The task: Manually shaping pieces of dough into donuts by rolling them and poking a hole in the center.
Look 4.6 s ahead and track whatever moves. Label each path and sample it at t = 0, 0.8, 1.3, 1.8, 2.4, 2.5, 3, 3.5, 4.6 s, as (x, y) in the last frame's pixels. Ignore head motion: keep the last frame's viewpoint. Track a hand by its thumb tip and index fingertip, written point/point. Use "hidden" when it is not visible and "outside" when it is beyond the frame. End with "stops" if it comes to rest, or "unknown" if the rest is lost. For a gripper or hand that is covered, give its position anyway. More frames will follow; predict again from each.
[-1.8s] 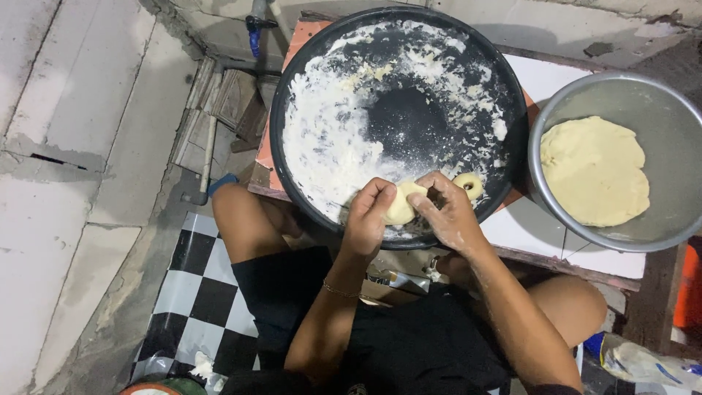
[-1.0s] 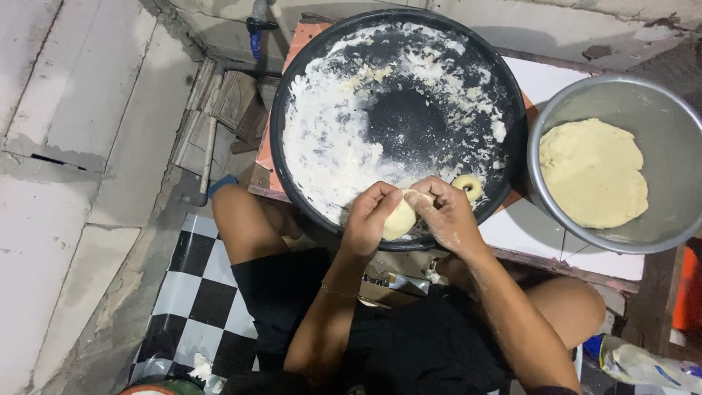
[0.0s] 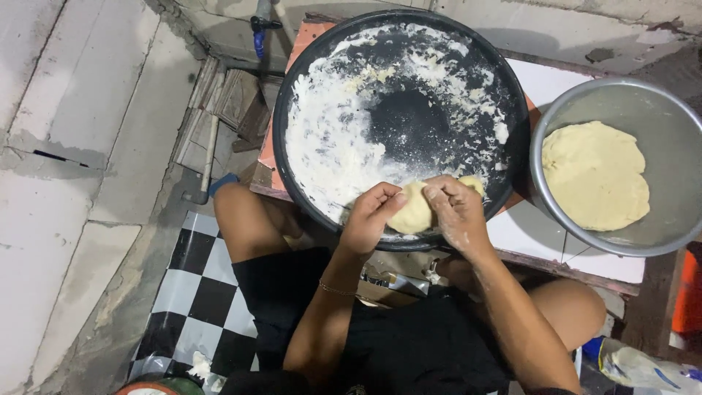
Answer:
right hand: (431, 188)/(421, 191) (416, 202)/(413, 195) (416, 198)/(414, 201) (431, 190)/(431, 187) (426, 192)/(422, 194) (437, 185)/(432, 187) (426, 193)/(421, 193) stops

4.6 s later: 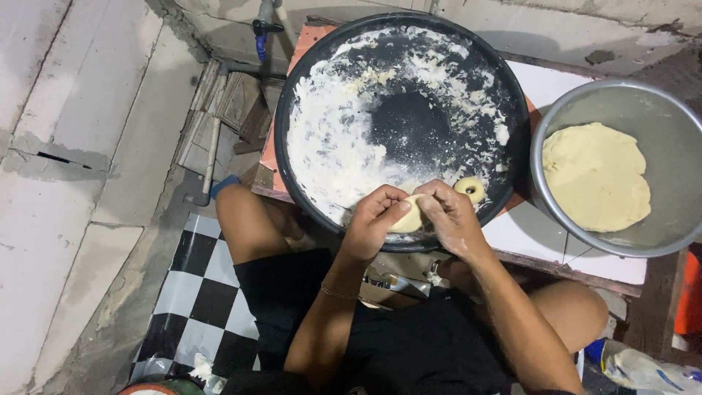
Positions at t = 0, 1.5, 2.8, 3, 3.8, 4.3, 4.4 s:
left hand: (410, 202)/(412, 199) (407, 197)/(410, 200) (407, 202)/(408, 202) (409, 204)/(406, 200) (401, 192)/(403, 191) (402, 199)/(397, 176) (401, 199)/(398, 177)
right hand: (423, 197)/(415, 202) (426, 193)/(419, 195) (420, 196)/(423, 191) (423, 196)/(422, 195) (416, 202)/(417, 202) (414, 205)/(417, 204) (410, 206)/(411, 205)

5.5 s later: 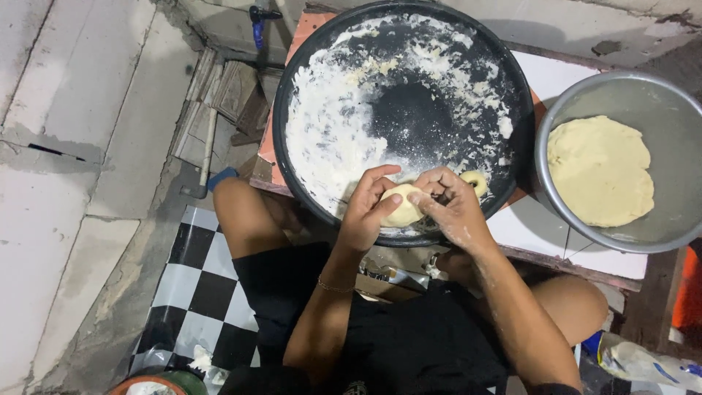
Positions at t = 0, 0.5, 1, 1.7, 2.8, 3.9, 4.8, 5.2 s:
small piece of pale dough: (404, 205) (411, 183) (390, 186) (405, 186) (402, 189) (412, 187) (399, 188) (411, 190)
left hand: (401, 194)/(398, 168) (393, 184)/(387, 163) (369, 176)/(382, 164) (415, 199)/(413, 173) (399, 186)/(401, 164) (398, 184)/(411, 179) (391, 178)/(395, 173) (401, 187)/(412, 175)
right hand: (413, 198)/(415, 185) (424, 185)/(431, 176) (392, 218)/(393, 216) (414, 200)/(419, 192) (405, 213)/(409, 209) (415, 208)/(416, 200) (412, 212)/(406, 199) (409, 212)/(415, 208)

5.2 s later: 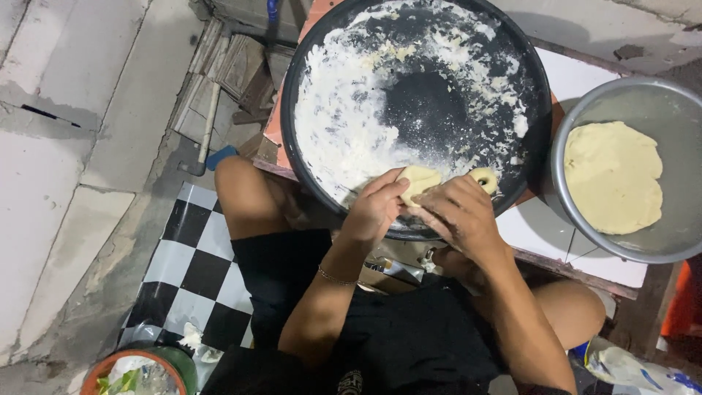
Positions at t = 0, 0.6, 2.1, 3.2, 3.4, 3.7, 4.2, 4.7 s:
left hand: (408, 179)/(419, 168) (415, 192)/(421, 178) (397, 176)/(393, 164) (418, 188)/(414, 167) (413, 183)/(407, 164) (405, 179)/(408, 163) (419, 192)/(424, 172) (417, 187)/(422, 165)
right hand: (415, 205)/(421, 202) (417, 200)/(429, 203) (421, 199)/(415, 190) (424, 197)/(435, 198) (424, 198)/(427, 190) (428, 196)/(428, 188) (423, 200)/(439, 197) (426, 201)/(430, 193)

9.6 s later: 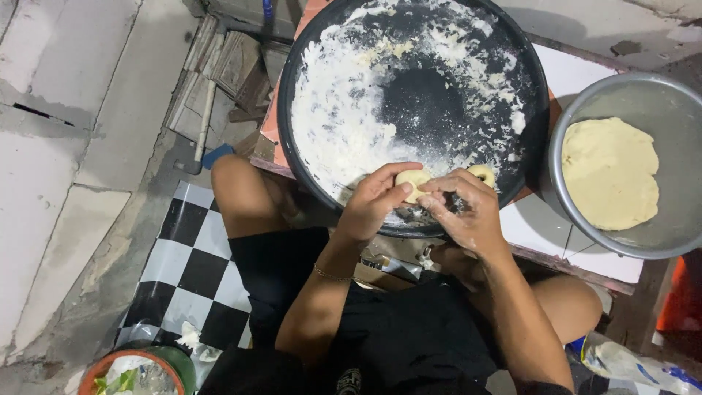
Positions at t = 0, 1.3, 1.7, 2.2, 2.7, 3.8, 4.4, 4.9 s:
right hand: (420, 200)/(426, 192) (421, 197)/(426, 195) (435, 184)/(435, 181) (422, 203)/(425, 191) (422, 194)/(423, 187) (424, 211)/(422, 199) (424, 199)/(427, 194) (427, 198)/(427, 187)

